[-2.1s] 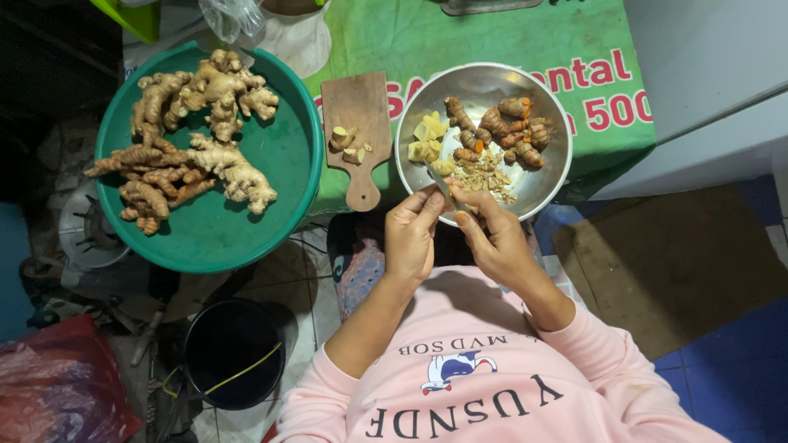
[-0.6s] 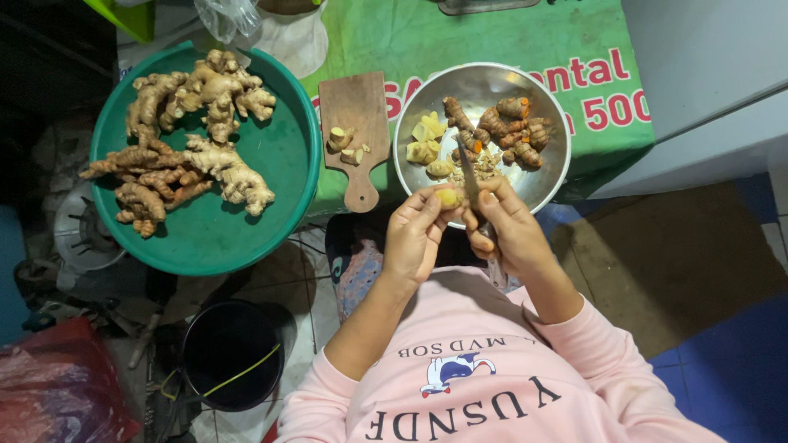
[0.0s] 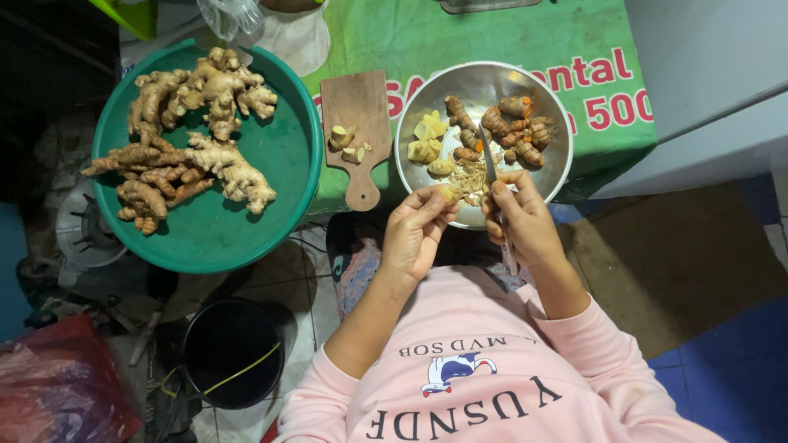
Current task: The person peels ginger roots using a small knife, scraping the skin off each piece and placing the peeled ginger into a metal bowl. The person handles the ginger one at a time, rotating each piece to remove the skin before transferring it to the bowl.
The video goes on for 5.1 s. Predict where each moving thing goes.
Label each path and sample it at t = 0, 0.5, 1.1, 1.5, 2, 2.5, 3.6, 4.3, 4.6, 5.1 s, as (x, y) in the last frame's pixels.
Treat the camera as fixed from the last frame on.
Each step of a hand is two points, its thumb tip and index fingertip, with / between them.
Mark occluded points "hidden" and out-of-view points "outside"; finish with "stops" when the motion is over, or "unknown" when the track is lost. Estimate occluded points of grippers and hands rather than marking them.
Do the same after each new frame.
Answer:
small knife: (495, 194) (460, 208) (470, 205) (458, 203) (464, 199) (474, 204) (452, 207) (448, 203) (473, 207) (458, 205)
left hand: (435, 196)/(442, 191) (445, 204)/(442, 194) (453, 205)/(452, 201) (443, 202)/(443, 199) (454, 204)/(452, 202) (452, 207)/(453, 202) (437, 198)/(431, 172) (438, 201)/(439, 184) stops
right hand: (501, 184)/(495, 185) (461, 224)/(461, 180) (475, 207)/(463, 186) (467, 223)/(459, 181) (471, 212)/(461, 184) (486, 198)/(473, 194) (457, 225)/(456, 181) (454, 216)/(453, 192) (478, 199)/(464, 190) (465, 222)/(462, 179)

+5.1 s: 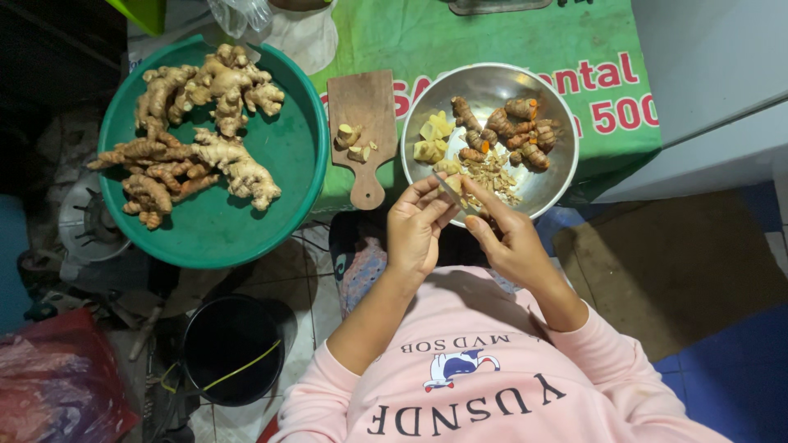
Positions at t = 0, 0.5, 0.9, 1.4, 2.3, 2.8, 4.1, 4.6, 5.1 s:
small knife: (463, 204) (463, 203) (476, 206) (464, 204) (464, 205) (483, 206) (462, 205) (500, 195) (461, 210)
small round ginger piece: (452, 186) (452, 191) (457, 199) (453, 191) (453, 196) (460, 202) (454, 199) (459, 193) (453, 191)
left hand: (444, 196)/(441, 180) (448, 201)/(443, 187) (452, 205)/(451, 187) (449, 201)/(446, 183) (452, 201)/(449, 187) (454, 208)/(455, 192) (454, 202)/(455, 190) (449, 203)/(453, 180) (448, 202)/(447, 183)
right hand: (469, 222)/(467, 179) (467, 216)/(462, 193) (483, 206)/(472, 195) (472, 222)/(466, 180) (470, 217)/(463, 189) (494, 204)/(481, 196) (468, 215)/(465, 195) (505, 188)/(497, 188) (465, 224)/(467, 194)

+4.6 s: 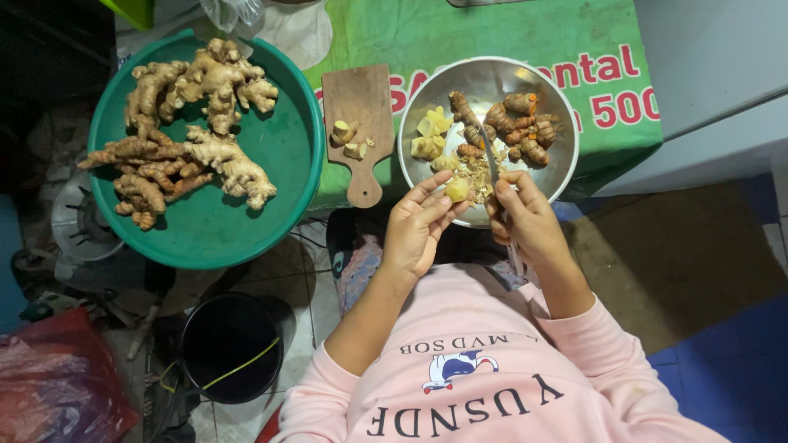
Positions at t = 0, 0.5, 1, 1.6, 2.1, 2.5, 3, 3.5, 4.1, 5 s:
small knife: (497, 191) (458, 206) (472, 208) (464, 202) (473, 203) (507, 182) (516, 188) (522, 183) (517, 189) (513, 187)
small round ginger piece: (457, 190) (451, 187) (451, 191) (453, 196) (464, 198) (419, 180) hidden hidden (454, 172) hidden
peeled yellow ginger chunk: (427, 146) (427, 146) (427, 146) (427, 146) (427, 146) (427, 146) (427, 146) (437, 140) (447, 134) (468, 159)
left hand: (446, 199)/(451, 176) (445, 199)/(444, 179) (443, 197)/(449, 181) (446, 200)/(450, 188) (458, 198)/(461, 185) (421, 188)/(416, 168) (437, 182)/(436, 163) (445, 149)/(443, 143) (453, 145)/(448, 116) (449, 162)/(454, 152)
right hand: (503, 184)/(495, 184) (463, 221)/(464, 190) (481, 212)/(470, 187) (468, 215)/(462, 190) (480, 207)/(473, 196) (510, 185)/(493, 182) (503, 195)/(503, 170) stops

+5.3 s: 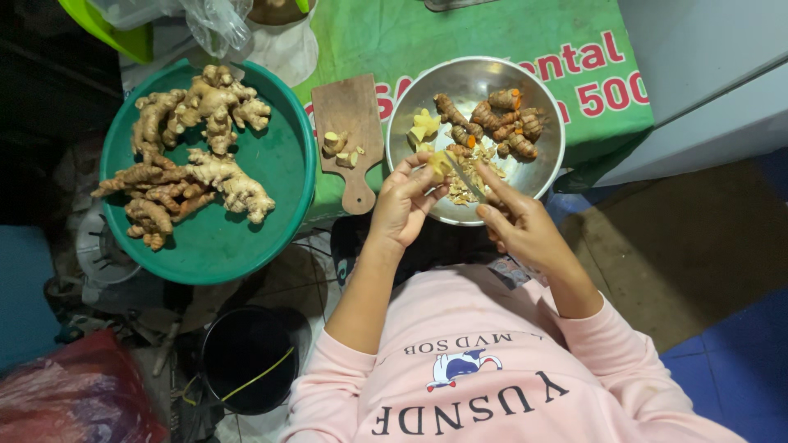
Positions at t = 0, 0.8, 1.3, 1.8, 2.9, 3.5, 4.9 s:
small knife: (479, 197) (468, 190) (474, 192) (458, 185) (495, 184) (461, 193) (433, 210)
peeled yellow ginger chunk: (440, 165) (431, 166) (432, 168) (432, 170) (429, 190) (429, 190) hidden
cut ginger piece with skin: (347, 159) (347, 159) (347, 159) (347, 159) (342, 155) (374, 171) (422, 181)
left hand: (428, 170)/(428, 158) (427, 169)/(433, 150) (431, 175)/(433, 150) (435, 176)/(440, 158) (356, 163)/(342, 142) (389, 166)/(388, 153) (419, 197)/(420, 174)
right hand: (482, 210)/(477, 170) (481, 210)/(469, 176) (476, 207)/(469, 164) (462, 191)/(460, 158) (508, 161)/(479, 163) (465, 181)/(442, 162) (443, 230)/(435, 188)

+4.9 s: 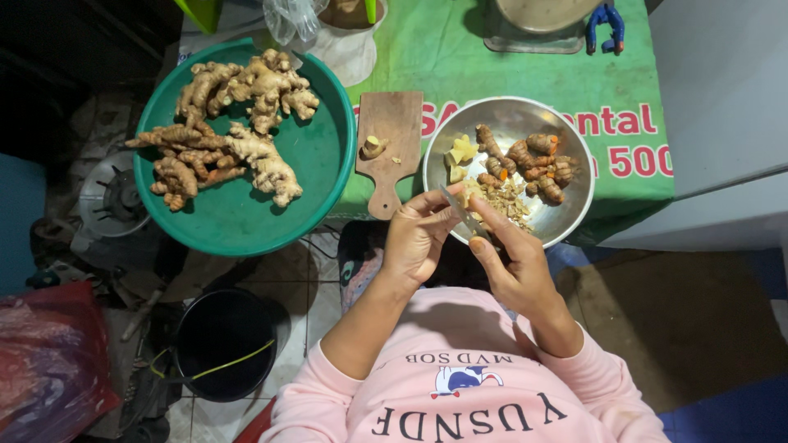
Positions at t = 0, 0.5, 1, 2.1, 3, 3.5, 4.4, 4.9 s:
small knife: (469, 221) (465, 221) (467, 219) (477, 222) (505, 223) (499, 218) (470, 217) (472, 219)
right hand: (475, 242)/(476, 201) (470, 241)/(472, 203) (471, 241)/(473, 208) (478, 242)/(478, 203) (521, 216)/(500, 199) (497, 221)/(496, 188) (474, 236)/(474, 206) (476, 240)/(476, 196)

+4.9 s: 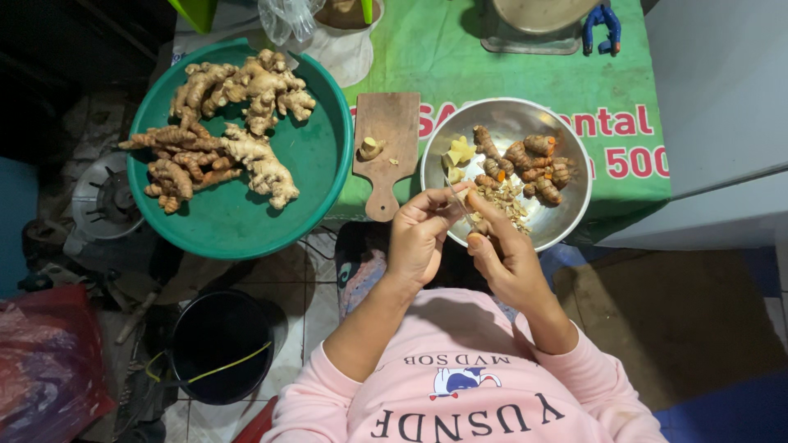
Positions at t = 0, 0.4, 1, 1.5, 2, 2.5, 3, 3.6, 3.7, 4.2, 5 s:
small knife: (470, 219) (468, 214) (510, 207) (470, 217) (468, 220) (473, 223) (491, 214) (485, 222) (477, 223) (461, 217) (436, 207)
cut ginger piece with skin: (461, 192) (460, 192) (467, 196) (459, 191) (458, 194) (461, 194) (461, 195) (456, 199) (452, 194) (443, 188) (428, 178)
left hand: (456, 213)/(460, 195) (458, 213)/(462, 192) (457, 200)/(467, 189) (455, 211)/(461, 196) (453, 214)/(463, 195) (457, 209)/(464, 193) (454, 202)/(459, 189) (449, 200)/(454, 188) (443, 196)/(449, 188) (446, 206)/(450, 186) (426, 198)/(426, 179)
right hand: (474, 240)/(474, 197) (472, 236)/(469, 203) (509, 206)/(508, 187) (473, 238)/(470, 200) (473, 241)/(466, 209) (474, 233)/(470, 205) (498, 212)/(486, 185) (490, 216)/(484, 212) (484, 222)/(475, 214) (437, 235)/(422, 215) (442, 221)/(438, 182)

